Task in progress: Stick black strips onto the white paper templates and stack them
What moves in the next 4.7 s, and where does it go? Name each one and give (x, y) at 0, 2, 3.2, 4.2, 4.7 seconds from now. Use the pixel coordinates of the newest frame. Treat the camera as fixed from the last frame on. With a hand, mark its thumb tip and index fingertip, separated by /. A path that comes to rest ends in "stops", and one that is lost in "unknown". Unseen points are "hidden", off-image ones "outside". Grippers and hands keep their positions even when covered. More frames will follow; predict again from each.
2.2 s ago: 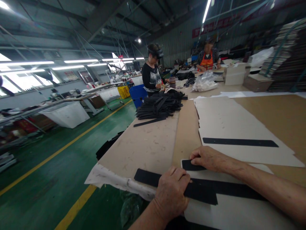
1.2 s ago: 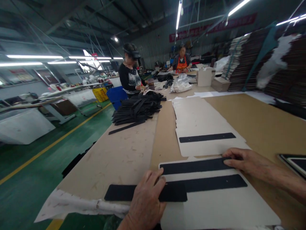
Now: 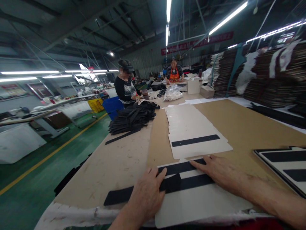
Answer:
bunch of black strips: (142, 191) hidden (159, 215) (185, 216) (153, 212)
white paper template with black back: (196, 192) outside (280, 162) stops
white paper template with black back: (196, 138) (196, 138) hidden (199, 181) (199, 181)
black strip: hidden hidden hidden (195, 211) (250, 175)
right hand: (213, 167)/(192, 162) outside unknown

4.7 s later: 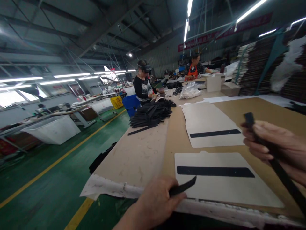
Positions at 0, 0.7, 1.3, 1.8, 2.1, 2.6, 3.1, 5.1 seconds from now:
bunch of black strips: (173, 191) (167, 176) (168, 176) (166, 174) (162, 173) (161, 173) (161, 173) hidden
white paper template with black back: (220, 177) (220, 177) (220, 177) (220, 177) (220, 177) (220, 177) (220, 177) (282, 178)
black strip: (280, 169) (199, 154) (198, 154) (201, 151) (206, 153) (205, 152) (205, 153) (270, 156)
left hand: (183, 198)/(180, 200) (178, 180)/(182, 168) (178, 180)/(181, 168) (175, 179)/(181, 169) (172, 178)/(181, 167) stops
right hand: (250, 131)/(247, 134) (184, 155)/(185, 156) (184, 156)/(183, 157) (210, 155)/(204, 153) (233, 156)/(235, 158) (234, 154)/(235, 154) (233, 154)/(235, 154) (273, 152)/(266, 137)

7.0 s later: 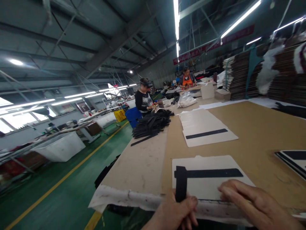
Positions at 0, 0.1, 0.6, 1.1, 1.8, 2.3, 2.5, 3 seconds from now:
bunch of black strips: (181, 190) (189, 191) (194, 191) (184, 208) (167, 180) stops
black strip: hidden hidden (199, 183) (231, 195) (198, 160) stops
left hand: (196, 196)/(195, 211) (209, 202)/(205, 216) (214, 190)/(217, 219) (198, 227)/(191, 229) (176, 183)/(180, 173) stops
right hand: (223, 190)/(222, 198) (209, 184)/(202, 180) (208, 195)/(202, 177) (231, 146)/(231, 152) (180, 160)/(181, 161) (180, 161)/(179, 162) (180, 162)/(179, 162) (183, 162)/(180, 160)

